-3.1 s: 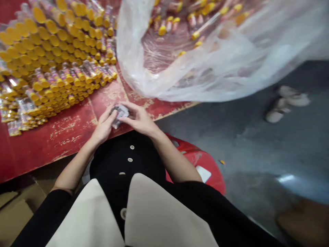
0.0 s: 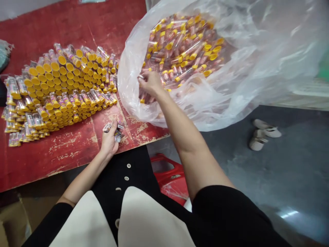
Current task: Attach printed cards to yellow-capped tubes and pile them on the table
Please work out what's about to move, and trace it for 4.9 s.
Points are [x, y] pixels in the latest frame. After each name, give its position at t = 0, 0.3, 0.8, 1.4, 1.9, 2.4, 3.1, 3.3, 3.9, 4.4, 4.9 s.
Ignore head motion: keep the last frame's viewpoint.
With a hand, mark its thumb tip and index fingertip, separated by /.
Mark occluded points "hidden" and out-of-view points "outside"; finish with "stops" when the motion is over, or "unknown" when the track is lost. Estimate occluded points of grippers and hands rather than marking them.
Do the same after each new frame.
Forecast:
stack of printed cards: [114, 131] [113, 130] [109, 134] [108, 136] [109, 136] [98, 129] [104, 126] [105, 126] [106, 129] [107, 133] [107, 135]
yellow-capped tube: [142, 78] [154, 102] [132, 126] [122, 133] [118, 133] [105, 114] hidden hidden hidden hidden hidden
yellow-capped tube: hidden hidden hidden hidden hidden hidden [154, 77] [123, 121] [130, 125] [132, 127] [133, 132]
left hand: [119, 119]/[117, 125] [116, 118]/[117, 124] [112, 122]/[114, 128] [113, 127]/[115, 130] [116, 129]/[111, 122] [98, 117]/[99, 114] [106, 117]/[105, 119] [108, 117]/[106, 117] [105, 119]/[106, 124] [111, 122]/[111, 126] [111, 124]/[110, 131]
right hand: [136, 79]/[137, 82] [159, 109]/[158, 101] [140, 121]/[135, 119] [126, 138]/[122, 127] [123, 141]/[119, 131] [111, 116]/[108, 111] [143, 85]/[145, 82] [113, 123]/[118, 120] [134, 124]/[129, 116] [136, 129]/[141, 121] [134, 124]/[128, 126]

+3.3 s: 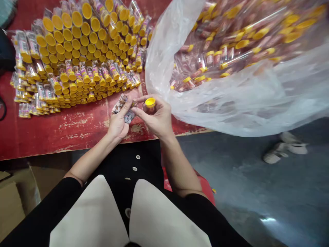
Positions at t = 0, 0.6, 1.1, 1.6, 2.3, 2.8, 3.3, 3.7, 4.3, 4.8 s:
stack of printed cards: [124, 108] [125, 113] [127, 116] [126, 119] [127, 119] [128, 119] [127, 117] [128, 118] [130, 123] [131, 121]
yellow-capped tube: [150, 105] [165, 111] [163, 114] [161, 121] [170, 124] [158, 123] [146, 128] [148, 128] [153, 128] [157, 128]
left hand: [130, 98]/[127, 98] [128, 99]/[126, 106] [136, 105]/[132, 109] [134, 107]/[130, 115] [134, 104]/[133, 114] [138, 107]/[135, 115] [140, 110]/[139, 110] [141, 108]/[140, 115] [133, 105]/[146, 112] [145, 114]/[145, 125]
right hand: [138, 106]/[142, 103] [172, 111]/[165, 99] [169, 118]/[177, 108] [167, 111]/[155, 112] [172, 129]/[176, 117] [157, 134]/[167, 122] [153, 135]/[153, 129] [153, 135]/[155, 130] [157, 132]/[160, 127] [160, 135]/[162, 125]

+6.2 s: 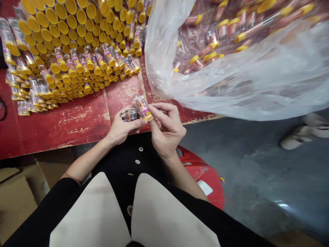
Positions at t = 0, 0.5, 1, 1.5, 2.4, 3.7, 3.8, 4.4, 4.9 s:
stack of printed cards: [129, 115] [115, 103] [122, 101] [118, 100] [130, 104] [131, 105] [131, 106] [118, 105] [100, 95]
yellow-capped tube: [143, 109] [115, 52] hidden hidden hidden hidden hidden hidden hidden
yellow-capped tube: hidden hidden [177, 68] [177, 79] [175, 111] [153, 111] [151, 111] [134, 101] [99, 50]
left hand: [152, 120]/[143, 113] [119, 93]/[119, 89] [127, 90]/[126, 93] [133, 88]/[122, 92] [142, 87]/[134, 99] [148, 101]/[144, 98] [150, 104]/[144, 99] [138, 103]/[131, 93] [97, 83]/[100, 80]
right hand: [150, 118]/[150, 105] [116, 61]/[109, 50] [168, 64]/[175, 65] [179, 45]/[180, 39] [169, 112]/[168, 101] [162, 125]/[164, 104] [159, 123]/[160, 106] [142, 107]/[143, 104] [105, 63]/[104, 61]

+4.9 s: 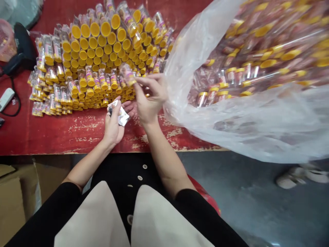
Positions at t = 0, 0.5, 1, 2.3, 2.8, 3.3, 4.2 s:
stack of printed cards: [118, 112] [138, 120] [144, 124] [146, 127] [134, 123] [114, 111] [144, 117]
yellow-capped tube: hidden [192, 91] [177, 128] [166, 135] [149, 119] [125, 104] hidden
left hand: [120, 102]/[120, 98] [149, 112]/[145, 114] [155, 116]/[149, 116] [169, 132]/[158, 125] [157, 131]/[143, 114] [130, 110]/[118, 96] [155, 112]/[149, 111]
right hand: [131, 86]/[129, 83] [195, 82]/[195, 87] [160, 120]/[161, 119] [170, 149]/[176, 134] [154, 130]/[156, 127] [134, 109]/[134, 108] [180, 108]/[179, 104]

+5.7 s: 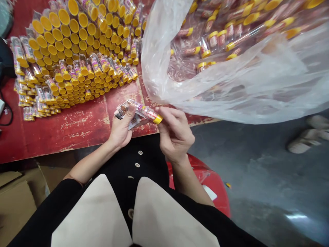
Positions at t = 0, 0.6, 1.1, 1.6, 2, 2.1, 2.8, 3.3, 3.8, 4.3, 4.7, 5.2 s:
stack of printed cards: [126, 113] [108, 110] [99, 111] [121, 106] [123, 110] [123, 110] [123, 109] [124, 111] [123, 110] [128, 110] [127, 108] [124, 107]
yellow-capped tube: [148, 114] [115, 98] hidden hidden hidden hidden hidden hidden hidden hidden hidden hidden
yellow-capped tube: hidden hidden hidden [149, 104] [154, 110] [155, 110] [162, 113] [165, 114] [156, 119] [156, 119] [148, 116] [145, 114]
left hand: [137, 104]/[135, 109] [106, 96]/[113, 97] [105, 101]/[105, 102] [129, 95]/[127, 98] [128, 93]/[127, 105] [126, 93]/[126, 104] [134, 99]/[133, 100] [136, 100]/[133, 108] [133, 98]/[131, 106] [146, 108]/[139, 108] [142, 103]/[138, 107] [142, 102]/[138, 104]
right hand: [158, 125]/[162, 108] [125, 100]/[120, 92] [164, 48]/[162, 48] [135, 103]/[140, 98] [149, 102]/[141, 102] unknown

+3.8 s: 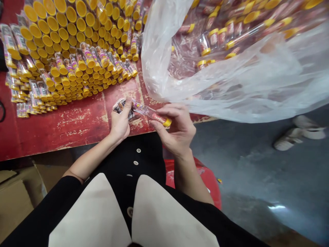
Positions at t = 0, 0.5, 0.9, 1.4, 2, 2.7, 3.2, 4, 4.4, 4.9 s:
stack of printed cards: [123, 108] [128, 108] [127, 105] [124, 104] [129, 110] [99, 111] [119, 105] [119, 107] [126, 113] [124, 113]
yellow-capped tube: [157, 117] [157, 117] [150, 114] [146, 112] [145, 106] [73, 48] hidden hidden hidden hidden
yellow-capped tube: hidden hidden hidden hidden hidden hidden hidden [149, 106] [160, 103] [153, 118]
left hand: [134, 95]/[131, 104] [148, 106]/[139, 105] [144, 100]/[139, 104] [143, 99]/[138, 101] [148, 110]/[139, 109] [97, 101]/[98, 99] [126, 96]/[123, 99] [121, 92]/[123, 97] [130, 99]/[131, 102] [125, 98]/[127, 101]
right hand: [152, 122]/[158, 111] [156, 124]/[164, 108] [156, 128]/[156, 111] [151, 125]/[151, 108] [153, 114]/[153, 109] [73, 57]/[70, 51] [195, 42]/[197, 53] [154, 98]/[143, 93] [164, 104]/[170, 91] [166, 102]/[149, 105]

